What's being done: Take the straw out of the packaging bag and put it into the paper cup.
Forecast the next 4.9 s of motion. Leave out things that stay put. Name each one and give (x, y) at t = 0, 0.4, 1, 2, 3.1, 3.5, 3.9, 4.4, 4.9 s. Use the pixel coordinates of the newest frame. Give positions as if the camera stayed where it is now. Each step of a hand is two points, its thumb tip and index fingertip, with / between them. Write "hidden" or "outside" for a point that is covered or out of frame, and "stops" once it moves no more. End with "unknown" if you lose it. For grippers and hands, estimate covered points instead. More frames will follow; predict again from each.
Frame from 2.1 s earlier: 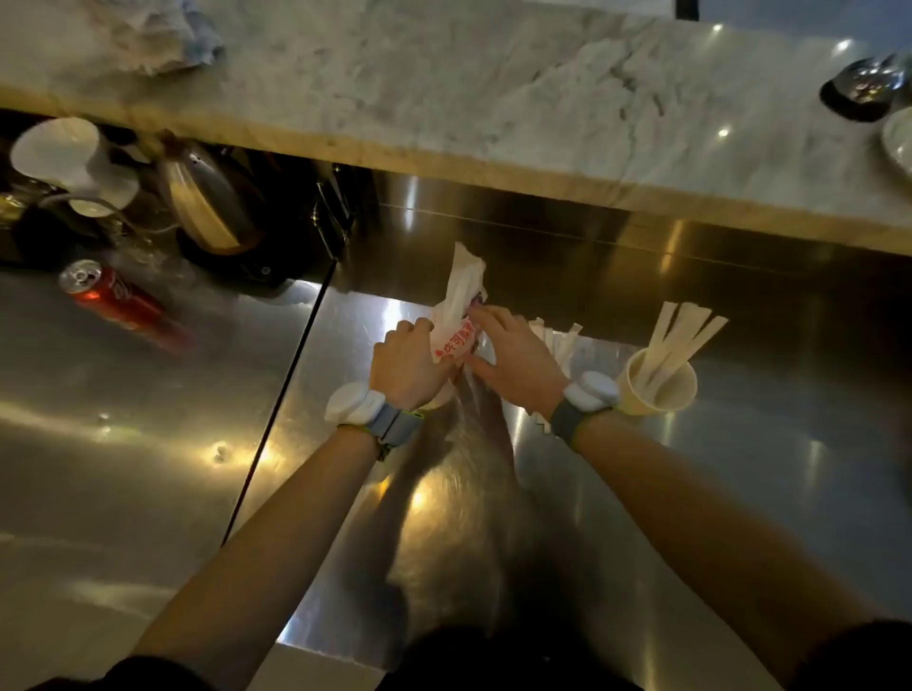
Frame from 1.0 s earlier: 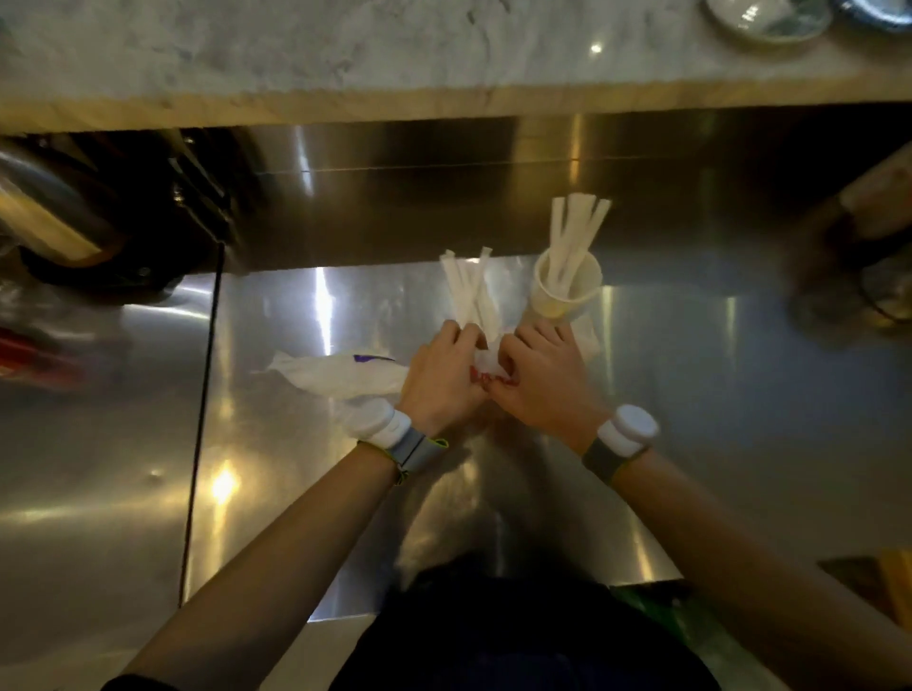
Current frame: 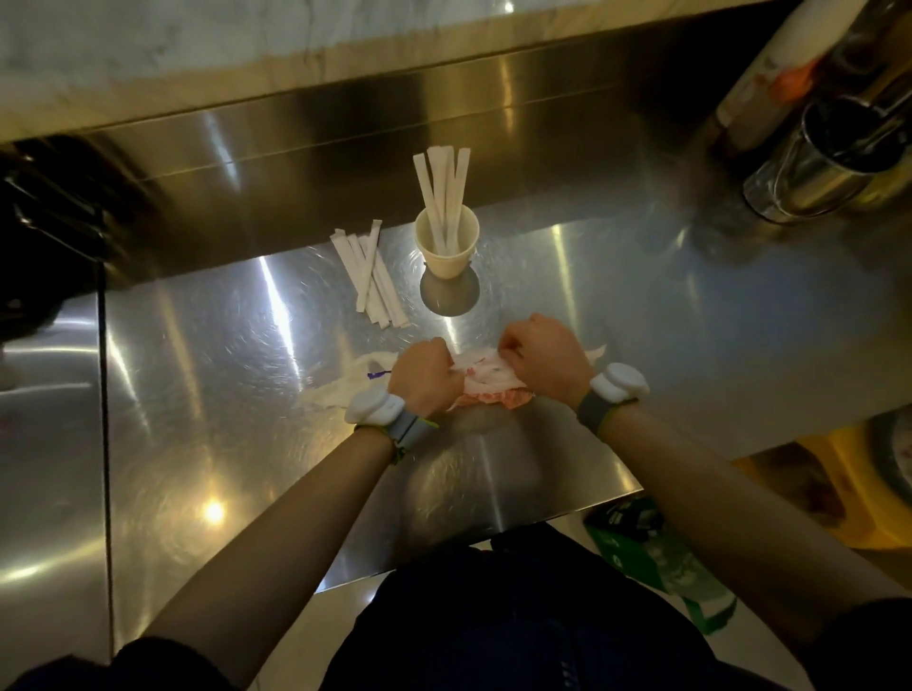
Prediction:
white printed plastic bag: (484, 379) (479, 382) (492, 368) (469, 383) (484, 398) (476, 400) (479, 386) (479, 385) (494, 362)
left hand: (453, 364)/(444, 361) (449, 361)/(430, 351) (425, 359)/(416, 365) (452, 361)/(425, 349) (451, 409)/(422, 365) (427, 433)/(438, 401) (439, 422)/(414, 402) (437, 407)/(411, 392) (412, 399)/(408, 384)
right hand: (507, 347)/(504, 351) (512, 348)/(506, 335) (549, 329)/(550, 328) (471, 353)/(470, 346) (471, 392)/(461, 376) (467, 417)/(448, 391) (465, 420)/(458, 394) (466, 410)/(466, 384) (449, 409)/(446, 390)

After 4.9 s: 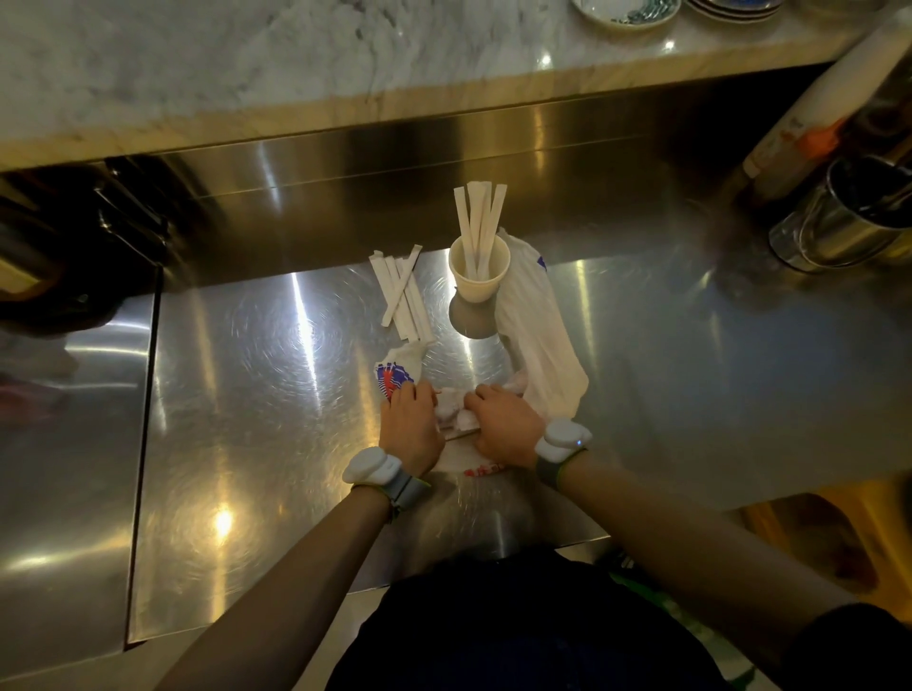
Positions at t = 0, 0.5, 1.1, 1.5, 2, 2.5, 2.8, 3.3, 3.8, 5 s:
white printed plastic bag: (516, 385) (513, 418) (519, 414) (524, 410) (527, 408) (531, 377) (534, 391) (528, 394) (508, 428) (512, 397)
bunch of paper-wrapped straws: (465, 420) (486, 378) (484, 202) (481, 225) (473, 228) (473, 228) (473, 228) (473, 228) (473, 228) hidden
bunch of paper-wrapped straws: hidden hidden (480, 416) (480, 416) (480, 416) (480, 416) (475, 421) (468, 429) (478, 374) (474, 227)
left hand: (434, 414)/(431, 399) (447, 406)/(448, 392) (460, 423)/(470, 396) (461, 413)/(469, 387) (462, 411)/(466, 386) (448, 403)/(452, 396) (451, 407)/(461, 393) (448, 434)/(449, 394) (447, 436)/(451, 383) (450, 421)/(450, 364)
right hand: (470, 427)/(467, 408) (462, 366)/(482, 389) (473, 146)/(475, 186) (458, 196)/(461, 218) (466, 188)/(468, 160) (476, 426)/(469, 403) (470, 441)/(471, 401) (473, 434)/(477, 415) (464, 377)/(473, 397) (460, 184)/(454, 194)

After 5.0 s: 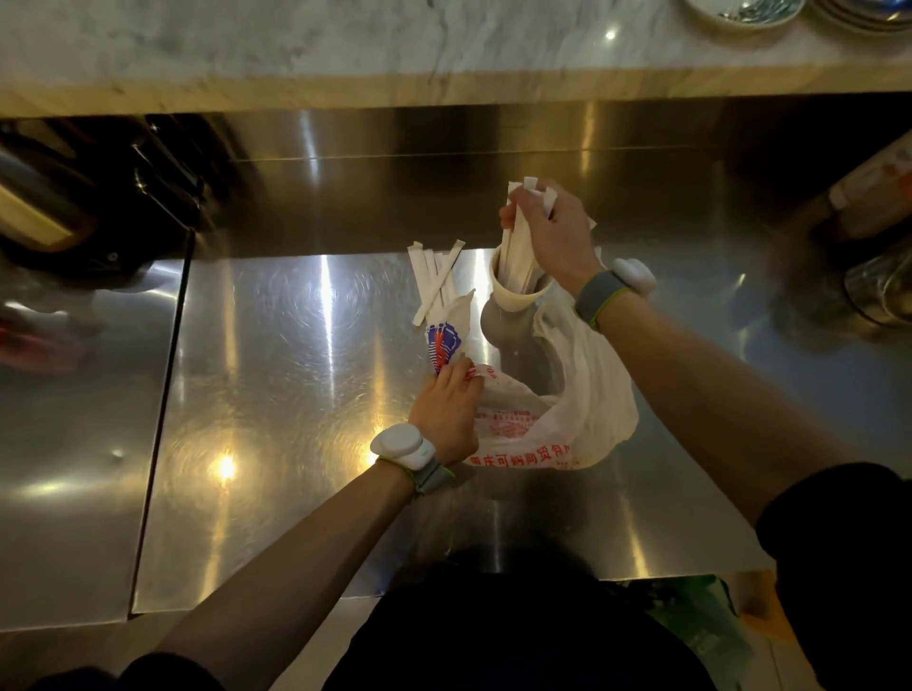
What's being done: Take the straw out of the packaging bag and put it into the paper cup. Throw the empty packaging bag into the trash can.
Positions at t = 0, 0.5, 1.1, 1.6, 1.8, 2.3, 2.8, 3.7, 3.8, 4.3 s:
white printed plastic bag: (542, 420) (543, 425) (513, 426) (548, 427) (620, 456) (889, 681) (840, 687) (695, 614) (688, 615) (746, 669)
left hand: (473, 435)/(480, 376) (471, 436)/(480, 379) (476, 418)/(484, 382) (524, 425)/(543, 394) (599, 472)/(624, 440) outside outside/(833, 681) (666, 626)/(677, 614) (665, 625)/(671, 613) (776, 656)/(770, 648)
right hand: (522, 189)/(513, 199) (533, 193)/(543, 158) (507, 428)/(551, 370) (564, 420)/(574, 418) (638, 458)/(641, 465) outside outside (672, 631)/(676, 630) (667, 632)/(665, 631) (779, 662)/(771, 660)

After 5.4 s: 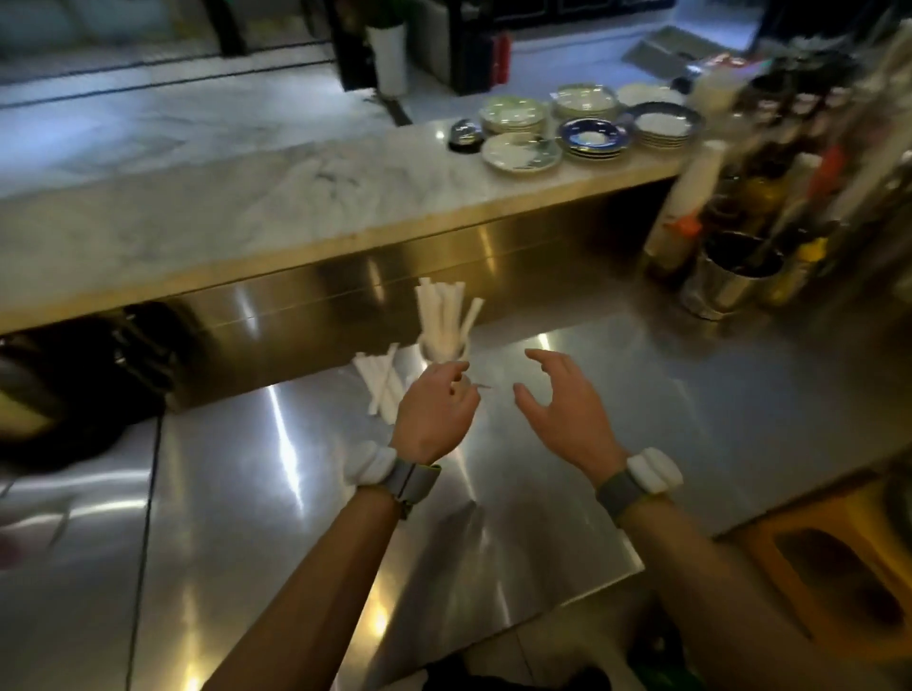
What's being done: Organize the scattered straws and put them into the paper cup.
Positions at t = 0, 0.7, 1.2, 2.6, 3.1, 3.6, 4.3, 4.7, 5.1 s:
paper cup: (443, 355) (443, 355) (458, 354) (338, 409) (339, 411) (338, 410) (338, 419) stops
small bundle of paper-wrapped straws: (382, 382) (382, 382) (382, 382) (396, 397) (399, 406) (408, 339) (328, 365) (327, 374) (324, 379)
left hand: (472, 382)/(468, 359) (379, 374)/(371, 365) (392, 355)/(387, 358) (299, 396)/(301, 397) (296, 396)/(296, 395) (292, 395)/(295, 393) (298, 399)/(301, 397) stops
right hand: (514, 385)/(529, 351) (401, 382)/(406, 354) (413, 351)/(418, 344) (373, 366)/(407, 361) (370, 387)/(381, 380) (374, 317)/(376, 327) (290, 341)/(296, 360) (295, 335)/(296, 346) (290, 359)/(294, 344)

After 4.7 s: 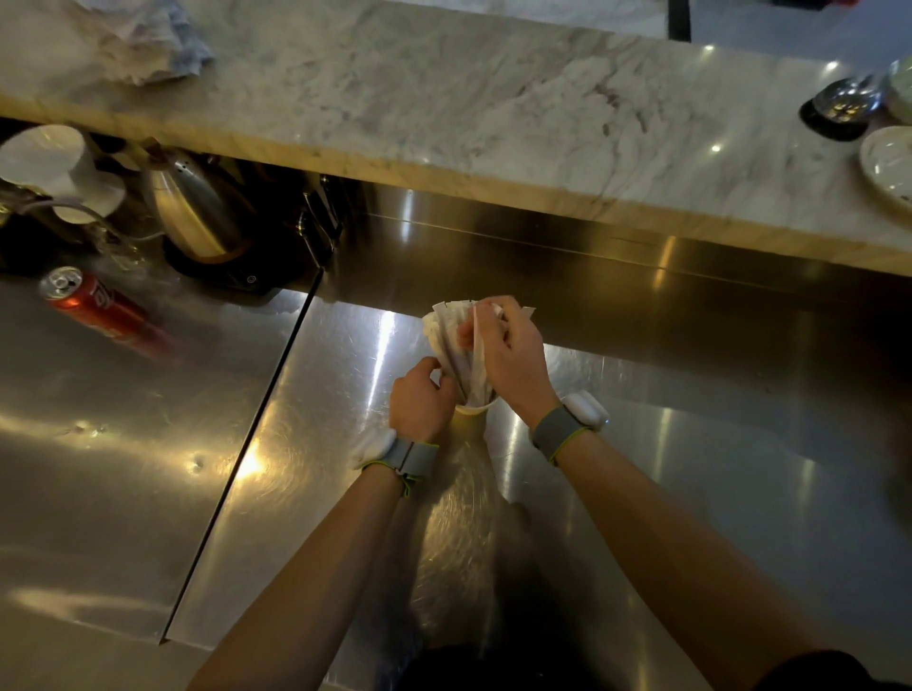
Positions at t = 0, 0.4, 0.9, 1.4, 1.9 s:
paper cup: (470, 399) (472, 401) (474, 402) (545, 400) (714, 450)
small bundle of paper-wrapped straws: (483, 349) (476, 350) (483, 349) (546, 341) (699, 385)
left hand: (443, 373)/(448, 375) (446, 369)/(450, 367) (445, 372)/(448, 369) (541, 362)/(544, 354) (713, 403)/(706, 401)
right hand: (480, 310)/(474, 320) (461, 333)/(472, 312) (470, 367)/(529, 324) (559, 372)/(577, 363) (719, 420)/(735, 415)

